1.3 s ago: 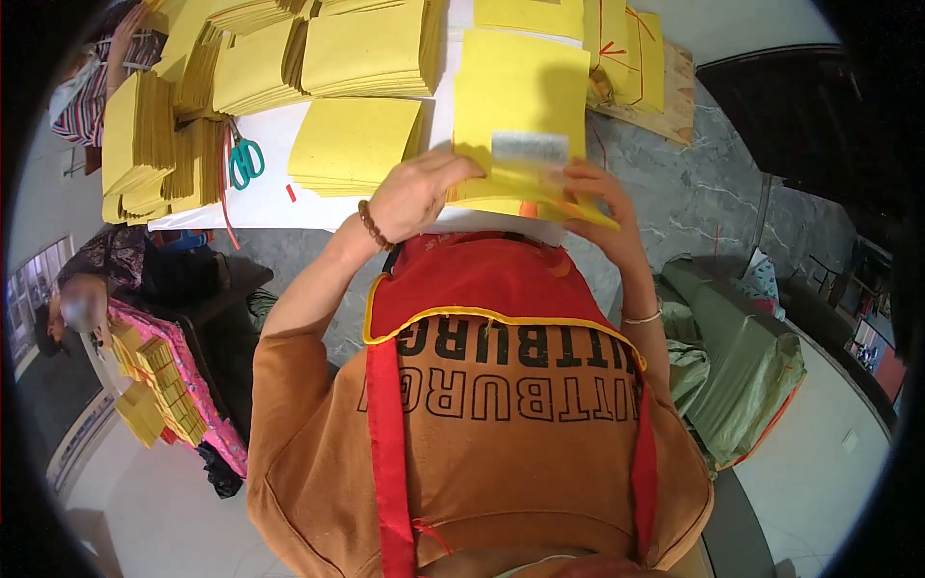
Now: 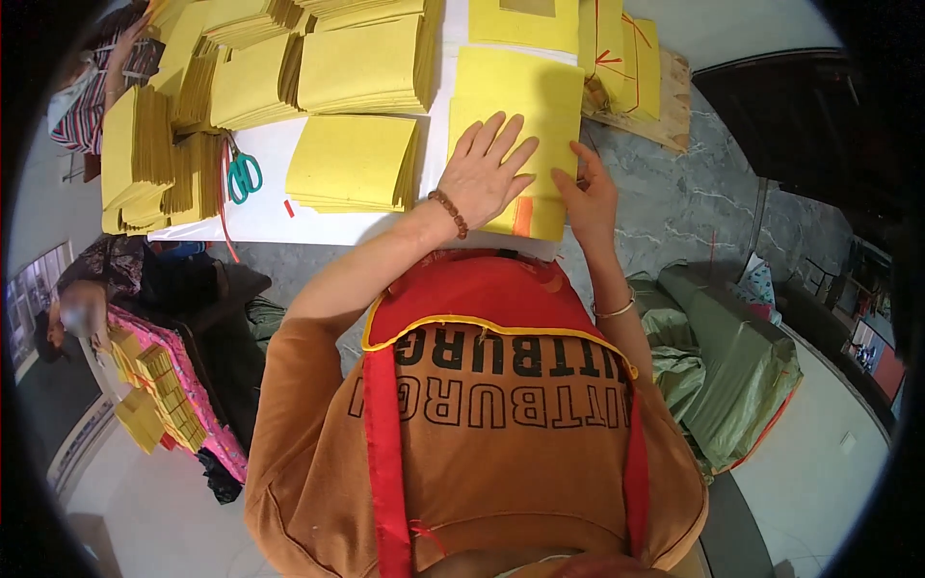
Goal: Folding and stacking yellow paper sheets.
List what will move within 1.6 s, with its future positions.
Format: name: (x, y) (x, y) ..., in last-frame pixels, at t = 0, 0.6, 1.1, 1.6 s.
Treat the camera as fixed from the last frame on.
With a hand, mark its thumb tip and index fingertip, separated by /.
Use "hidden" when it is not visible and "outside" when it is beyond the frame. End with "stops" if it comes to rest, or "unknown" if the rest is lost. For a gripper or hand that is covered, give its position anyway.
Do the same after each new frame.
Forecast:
yellow paper sheet with silver patch: (515, 144) (517, 146) (489, 139) (356, 164)
left hand: (528, 178)/(532, 139) (527, 206)/(538, 163) (451, 154)/(487, 134) (338, 183)/(367, 151)
right hand: (557, 172)/(572, 147) (538, 209)/(550, 171) (641, 181)/(613, 154) (620, 196)/(592, 175)

